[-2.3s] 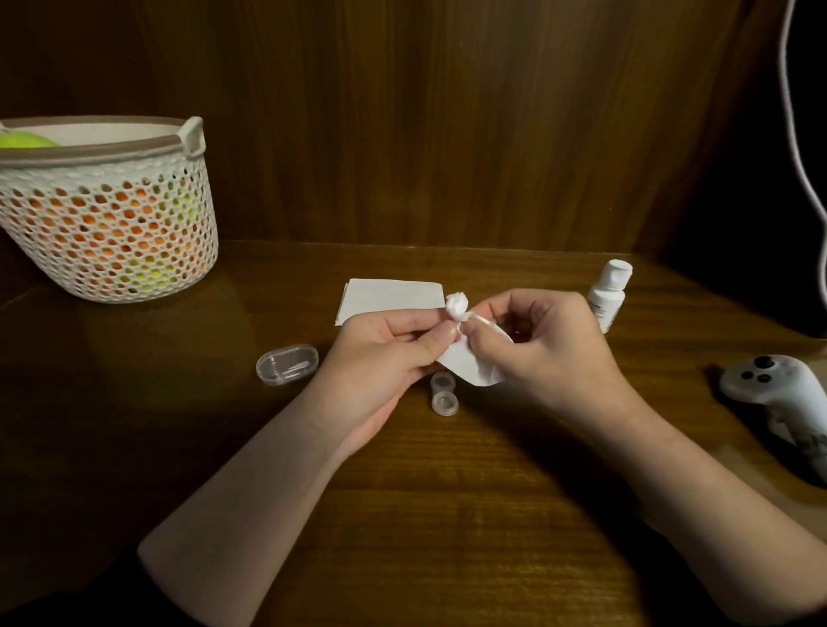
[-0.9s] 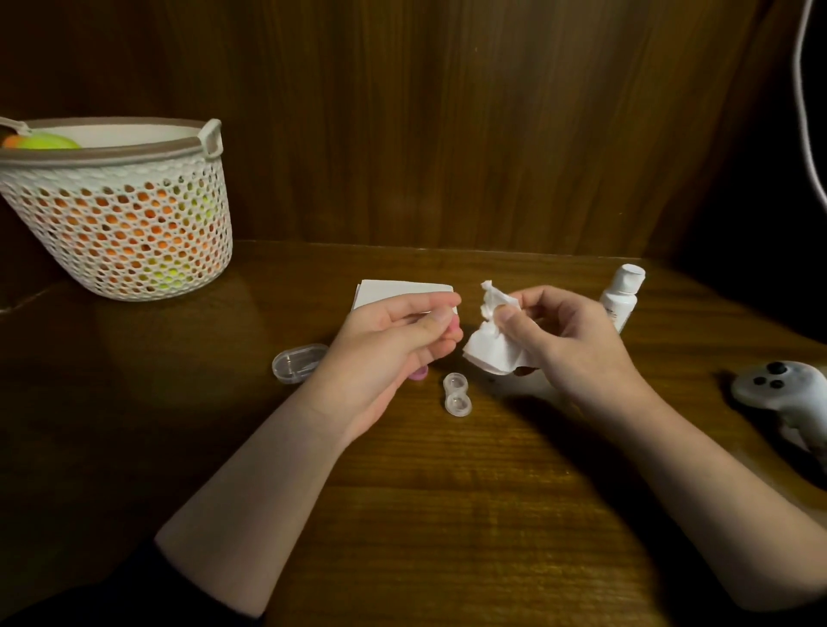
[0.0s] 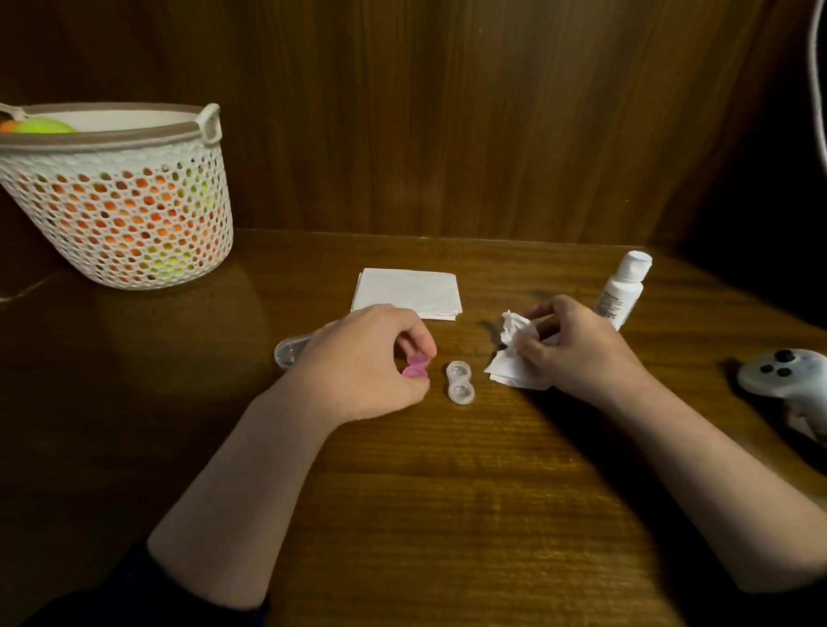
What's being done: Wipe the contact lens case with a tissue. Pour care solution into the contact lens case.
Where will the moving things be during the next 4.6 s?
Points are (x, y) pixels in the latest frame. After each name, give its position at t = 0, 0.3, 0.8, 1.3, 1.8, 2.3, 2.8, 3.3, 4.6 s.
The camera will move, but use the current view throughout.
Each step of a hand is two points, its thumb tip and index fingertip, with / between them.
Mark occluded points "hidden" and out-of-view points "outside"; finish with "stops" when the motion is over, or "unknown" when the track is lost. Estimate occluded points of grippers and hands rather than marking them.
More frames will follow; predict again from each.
crumpled white tissue: (516, 357) (521, 354) (524, 336) (485, 319) stops
clear two-well contact lens case: (460, 383) (460, 383) (473, 393) (477, 400) stops
white care solution bottle: (622, 292) (622, 292) (622, 292) (622, 292) (608, 288) (520, 315) (494, 367) (497, 339) (539, 322)
left hand: (429, 374)/(437, 354) (434, 390)/(488, 348) (475, 389)/(484, 377) (505, 355)/(502, 355) (504, 327)/(489, 371) (481, 282)/(466, 311) (483, 299)/(465, 360) (439, 262)/(471, 301) (492, 296)/(505, 328)
right hand: (513, 328)/(523, 316) (519, 319)/(523, 292) (499, 341)/(507, 326) (607, 256)/(685, 214) (587, 288)/(613, 274) (476, 322)/(478, 307) (446, 388)/(461, 388) (457, 371)/(460, 335) (545, 253)/(524, 270)

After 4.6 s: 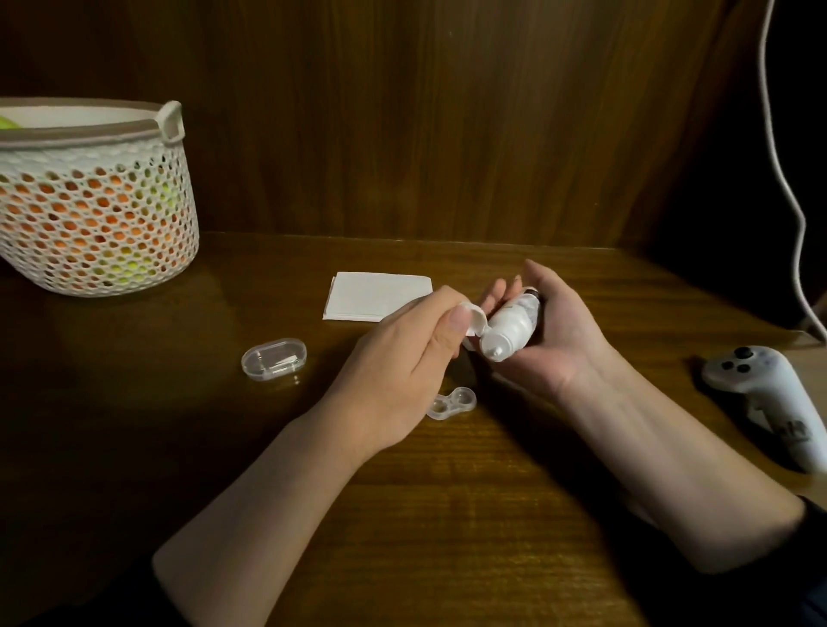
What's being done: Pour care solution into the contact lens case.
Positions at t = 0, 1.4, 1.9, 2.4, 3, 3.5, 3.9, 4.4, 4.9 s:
white care solution bottle: (512, 324) (493, 342) (495, 341) (494, 344) (492, 344) (485, 344) (472, 340) (466, 347) (466, 350)
left hand: (464, 299)/(477, 332) (451, 348)/(463, 350) (452, 351)/(467, 348) (454, 351)/(467, 350) (453, 349)/(466, 349) (445, 351)/(451, 359) (433, 354)/(439, 362) (427, 362)/(434, 371) (429, 363)/(433, 374)
right hand: (516, 256)/(497, 272) (503, 268)/(504, 296) (505, 271)/(514, 298) (506, 272)/(517, 297) (502, 274)/(514, 298) (495, 265)/(502, 296) (479, 262)/(489, 290) (474, 273)/(488, 300) (476, 273)/(489, 301)

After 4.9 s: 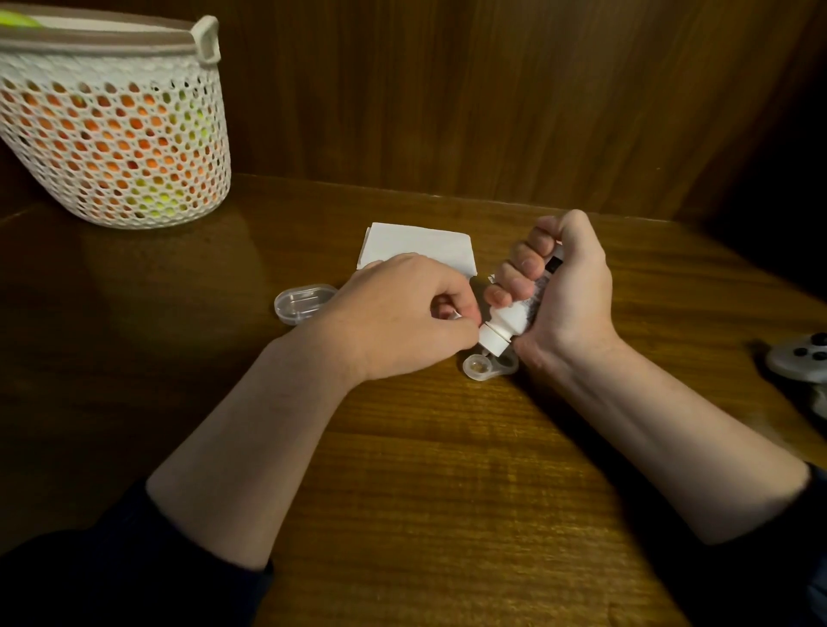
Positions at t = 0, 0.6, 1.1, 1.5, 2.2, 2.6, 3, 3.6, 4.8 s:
white care solution bottle: (519, 306) (519, 307) (519, 307) (530, 299) (548, 300) (549, 301) (550, 301) (549, 301) (537, 296)
left hand: (472, 320)/(477, 332) (475, 320)/(481, 329) (475, 323)/(481, 330) (479, 313)/(487, 324) (498, 318)/(515, 313) (499, 321)/(515, 315) (499, 319)/(516, 312) (498, 321)/(515, 314) (487, 312)/(498, 315)
right hand: (533, 226)/(549, 255) (533, 224)/(551, 256) (532, 227)/(549, 255) (539, 216)/(552, 246) (559, 216)/(575, 248) (560, 217)/(581, 251) (560, 216)/(583, 252) (560, 216)/(583, 252) (552, 214)/(562, 246)

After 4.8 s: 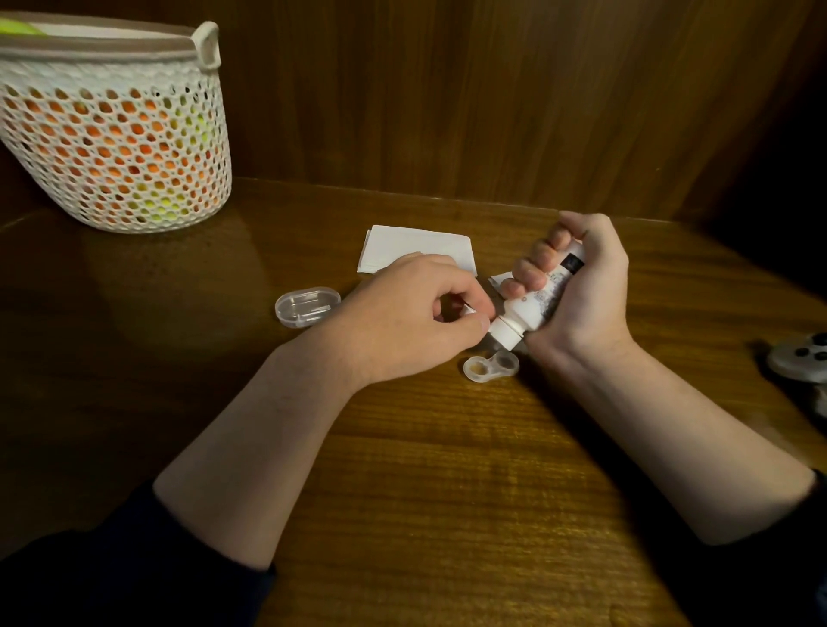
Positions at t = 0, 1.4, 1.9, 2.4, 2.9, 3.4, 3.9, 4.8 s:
white care solution bottle: (538, 297) (523, 307) (523, 307) (523, 307) (523, 306) (546, 300) stops
left hand: (487, 314)/(499, 317) (469, 325)/(487, 328) (471, 328)/(486, 329) (470, 329)/(488, 329) (468, 329)/(486, 332) (495, 325)/(512, 320) stops
right hand: (551, 216)/(562, 248) (537, 221)/(554, 254) (537, 222)/(555, 254) (536, 222)/(553, 256) (532, 218)/(546, 252) (556, 215)/(570, 246) stops

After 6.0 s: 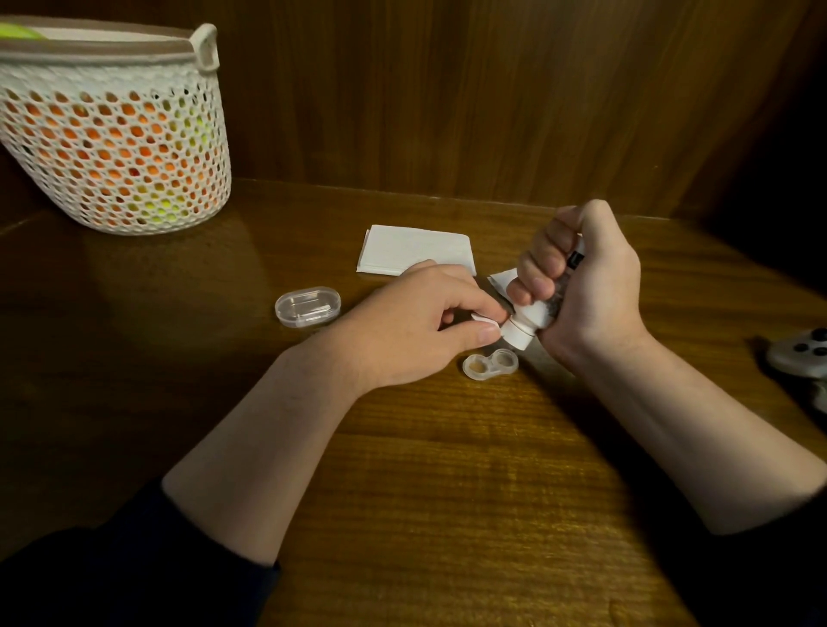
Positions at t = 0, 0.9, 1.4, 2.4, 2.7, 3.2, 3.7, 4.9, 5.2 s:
white care solution bottle: (544, 301) (522, 305) (522, 305) (521, 305) (520, 305) (548, 287) (547, 300) stops
left hand: (492, 327)/(511, 315) (470, 330)/(485, 328) (471, 327)/(485, 330) (472, 328)/(487, 332) (470, 331)/(485, 331) (491, 313)/(508, 312) (497, 323)/(511, 316) stops
right hand: (553, 217)/(572, 253) (532, 220)/(550, 254) (532, 219)/(551, 255) (532, 219)/(554, 255) (530, 220)/(552, 255) (560, 201)/(573, 235) (555, 216)/(571, 248) stops

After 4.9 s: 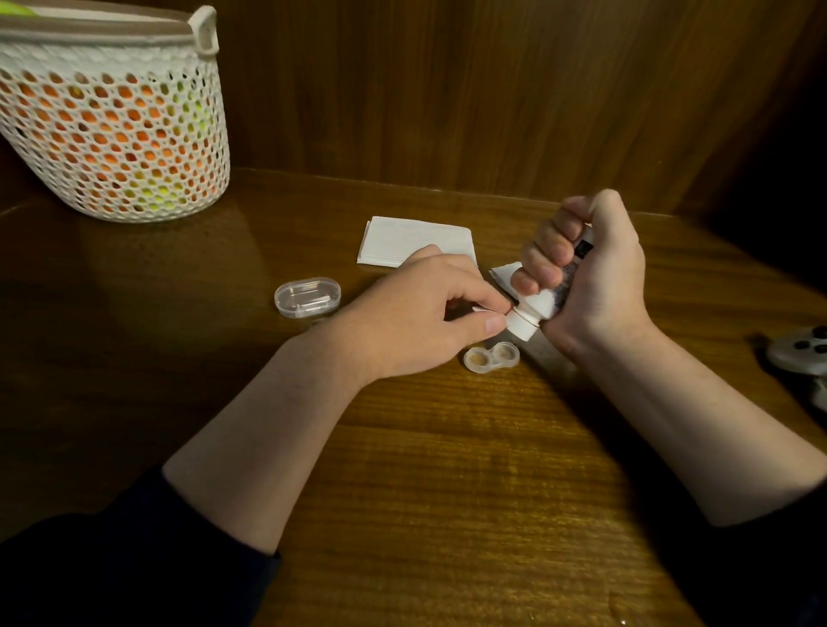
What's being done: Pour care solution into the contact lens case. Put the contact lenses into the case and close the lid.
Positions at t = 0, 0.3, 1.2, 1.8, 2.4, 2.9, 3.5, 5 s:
white care solution bottle: (548, 292) (547, 292) (550, 283) (533, 240) (524, 242) (524, 247) (518, 260) (620, 245)
left hand: (500, 316)/(515, 307) (499, 315)/(514, 307) (496, 305)/(514, 299) (460, 226)/(492, 235) (435, 182)/(486, 197) (469, 211)/(492, 191) (486, 217)/(511, 218) (473, 287)/(454, 302)
right hand: (560, 205)/(576, 240) (560, 204)/(576, 241) (562, 193)/(572, 230) (549, 185)/(535, 188) (545, 207)/(509, 250) (554, 217)/(523, 262) (554, 204)/(518, 260) (604, 258)/(635, 246)

